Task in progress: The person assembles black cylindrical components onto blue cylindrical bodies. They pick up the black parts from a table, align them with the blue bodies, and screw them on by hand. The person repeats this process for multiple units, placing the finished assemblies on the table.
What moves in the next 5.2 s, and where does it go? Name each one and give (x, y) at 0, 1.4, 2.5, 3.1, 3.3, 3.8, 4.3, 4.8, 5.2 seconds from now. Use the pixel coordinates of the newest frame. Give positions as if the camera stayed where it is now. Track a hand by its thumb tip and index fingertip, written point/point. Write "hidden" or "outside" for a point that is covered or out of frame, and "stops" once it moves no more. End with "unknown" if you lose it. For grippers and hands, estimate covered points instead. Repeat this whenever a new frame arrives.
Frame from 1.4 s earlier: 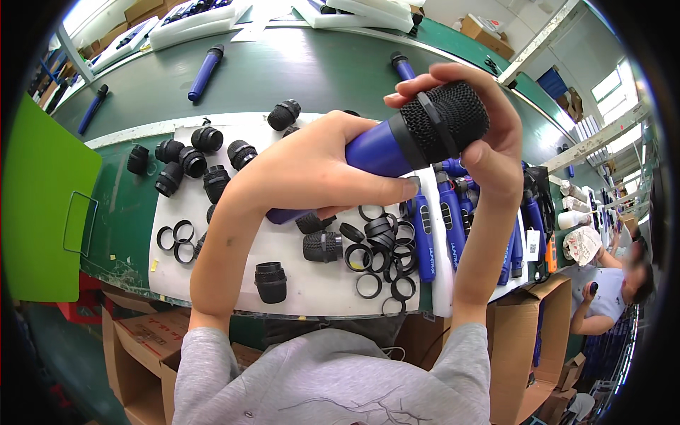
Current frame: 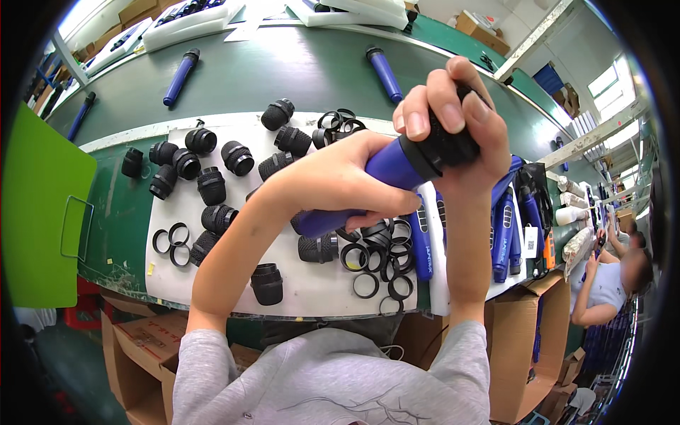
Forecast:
blue microphone body: (367, 186) (353, 153) (348, 156) (360, 174) (364, 163) (362, 189) (358, 190) (361, 158) (349, 155)
black mesh microphone head: (446, 138) (411, 121) (415, 123) (436, 132) (419, 124) (434, 131) (426, 132) (417, 117) (402, 117)
left hand: (413, 204)/(397, 196) (378, 159)/(367, 123) (378, 155)/(365, 122) (405, 189)/(393, 177) (392, 168)/(381, 148) (419, 193)/(401, 186) (413, 193)/(400, 187) (398, 163)/(385, 144) (378, 157)/(364, 132)
right hand: (472, 105)/(440, 61) (430, 76)/(412, 70) (435, 79)/(414, 73) (465, 107)/(426, 52) (437, 81)/(412, 54) (456, 94)/(419, 50) (451, 98)/(411, 48) (431, 74)/(404, 55) (420, 79)/(396, 67)

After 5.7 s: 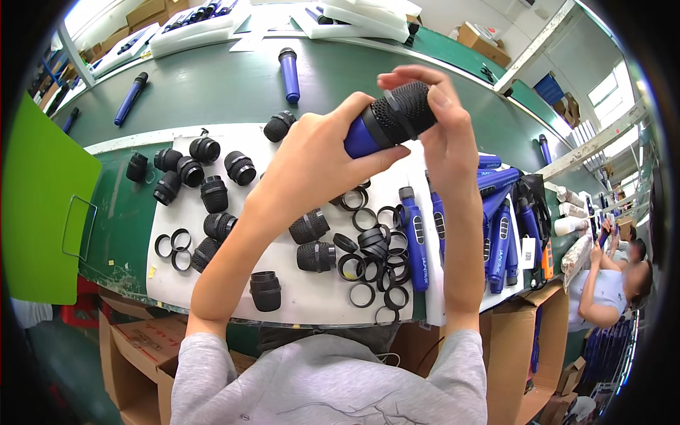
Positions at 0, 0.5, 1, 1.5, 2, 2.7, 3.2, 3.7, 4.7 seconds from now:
blue microphone body: (335, 154) (322, 158) (306, 151) (309, 155) (302, 153) (300, 152) (298, 154) (299, 154) (309, 159)
black mesh microphone head: (404, 113) (402, 118) (389, 116) (400, 118) (393, 118) stops
left hand: (400, 156)/(369, 125) (394, 163)/(372, 107) (380, 152)/(357, 112) (379, 156)/(355, 119) (373, 153)/(347, 119) (369, 152)/(347, 119) (367, 154)/(344, 122) (369, 151)/(345, 120) (373, 162)/(356, 128)
right hand: (420, 89)/(397, 74) (415, 125)/(413, 83) (395, 123)/(398, 92) (409, 115)/(409, 94) (399, 105)/(403, 106) (397, 134)/(396, 93) (394, 116)/(394, 112) (389, 136)/(392, 93) (394, 141)/(390, 89)

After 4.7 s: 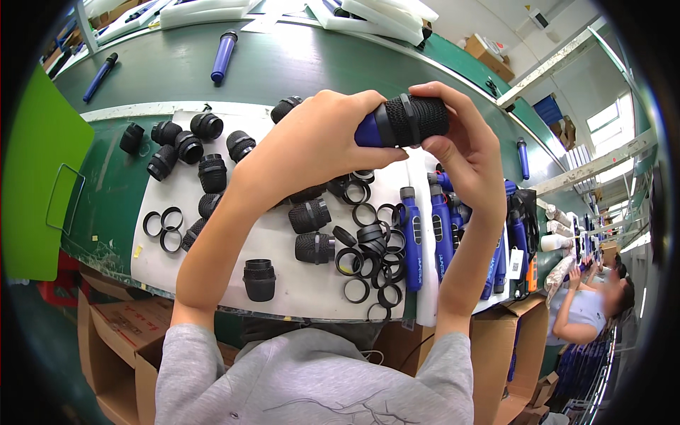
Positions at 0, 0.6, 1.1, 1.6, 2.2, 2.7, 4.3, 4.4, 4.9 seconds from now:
blue microphone body: (324, 146) (334, 150) (317, 144) (307, 143) (307, 147) (312, 146) (314, 151) (317, 150) (321, 144)
black mesh microphone head: (415, 119) (426, 129) (416, 119) (410, 116) (408, 122) (417, 121) (412, 131) (414, 130) (407, 119)
left hand: (390, 157)/(375, 121) (398, 172)/(386, 133) (385, 156)/(367, 117) (380, 148)/(360, 115) (377, 150)/(357, 120) (390, 157)/(366, 121) (387, 160)/(370, 125) (388, 161)/(372, 122) (388, 153)/(372, 114)
right hand: (417, 139)/(419, 88) (432, 159)/(435, 95) (415, 141)/(418, 89) (418, 123)/(410, 91) (412, 109)/(405, 110) (429, 145)/(430, 86) (416, 129)/(413, 122) (420, 136)/(411, 110) (405, 125)/(402, 104)

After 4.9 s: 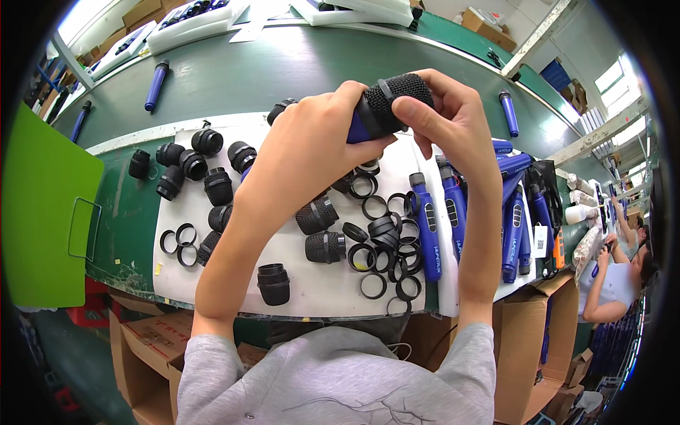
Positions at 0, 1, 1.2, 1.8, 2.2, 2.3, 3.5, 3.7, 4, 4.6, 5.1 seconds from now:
blue microphone body: (313, 143) (339, 156) (370, 186) (366, 188) (355, 155) (346, 178) (345, 186) (337, 154) (347, 167) (343, 158) (324, 104)
black mesh microphone head: (396, 103) (418, 90) (447, 103) (432, 99) (421, 83) (422, 92) (390, 95) (389, 90) (403, 91) (413, 92) (301, 22)
left hand: (383, 142)/(361, 104) (409, 161)/(386, 133) (420, 205)/(421, 196) (417, 188)/(413, 183) (408, 141)/(393, 142) (404, 152)/(394, 173) (392, 146)/(391, 170) (395, 137)/(377, 141) (397, 156)/(379, 161) (409, 148)/(387, 134) (305, 23)/(342, 44)
right hand: (392, 111)/(390, 89) (445, 95)/(391, 52) (508, 121)/(396, 53) (489, 109)/(392, 51) (457, 81)/(396, 47) (473, 96)/(390, 47) (442, 80)/(361, 60) (412, 77)/(368, 59) (438, 88)/(377, 56) (452, 101)/(386, 51) (330, 162)/(318, 146)

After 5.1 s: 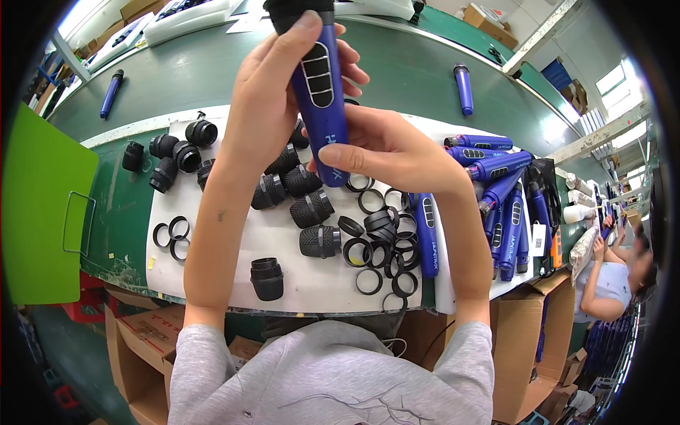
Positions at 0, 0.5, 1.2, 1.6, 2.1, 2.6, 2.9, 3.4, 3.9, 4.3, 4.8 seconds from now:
blue microphone body: (320, 93) (332, 78) (401, 69) (412, 84) (403, 100) stops
black mesh microphone head: (297, 8) (287, 2) (396, 41) (412, 55) (404, 65) stops
blue microphone body: (500, 166) (500, 166) (500, 166) (500, 166) (500, 175) (426, 256) (302, 224) (266, 224) (291, 246) (291, 235) (285, 242)
black plastic ring: (351, 226) (351, 226) (351, 226) (351, 226) (351, 226) (351, 226) (351, 226) (361, 200) (363, 203) (320, 205) (319, 207)
black mesh microphone head: (320, 242) (320, 242) (320, 242) (320, 242) (320, 242) (320, 242) (320, 242) (320, 242) (320, 242) (320, 242) (345, 233)
left hand: (300, 8)/(340, 32) (308, 17)/(315, 23) (81, 73)/(126, 20) (111, 55)/(152, 22) (122, 48)/(170, 19) (363, 164)/(357, 186) (326, 164)/(328, 161) (300, 167)/(308, 194) (330, 233)/(327, 244) (302, 186)/(335, 207) (304, 177)/(336, 216)
right hand: (325, 154)/(313, 137) (337, 131)/(347, 108) (392, 86)/(411, 91) (403, 82)/(421, 87) (490, 177)/(484, 152) (381, 184)/(400, 160) (342, 209)/(334, 181) (363, 214)/(367, 199) (358, 231)/(367, 165) (352, 234)/(350, 178) (341, 251)/(339, 208)

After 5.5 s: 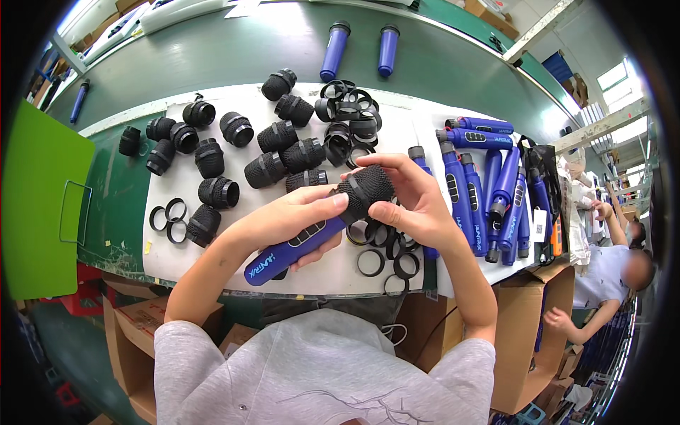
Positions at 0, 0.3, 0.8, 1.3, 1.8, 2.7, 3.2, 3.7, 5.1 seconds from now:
blue microphone body: (301, 239) (299, 241) (294, 240) (293, 242) (291, 242) (296, 247) (294, 244) (294, 244) (287, 243)
black mesh microphone head: (367, 191) (365, 192) (364, 195) (364, 205) (364, 203) (369, 216) (368, 209) stops
left hand: (347, 191)/(337, 224) (350, 208)/(344, 228) (353, 218)/(349, 230) (359, 231)/(343, 239) (356, 233)/(339, 238) (360, 244)/(342, 245) (358, 236)/(346, 241) (358, 235)/(344, 240) (360, 245)/(344, 232)
right hand: (369, 211)/(359, 159) (374, 207)/(357, 162) (365, 218)/(361, 169) (373, 211)/(364, 178) (369, 211)/(374, 187) (368, 218)/(373, 195) (374, 226)/(377, 184) (373, 225)/(372, 186) (376, 217)/(372, 194)

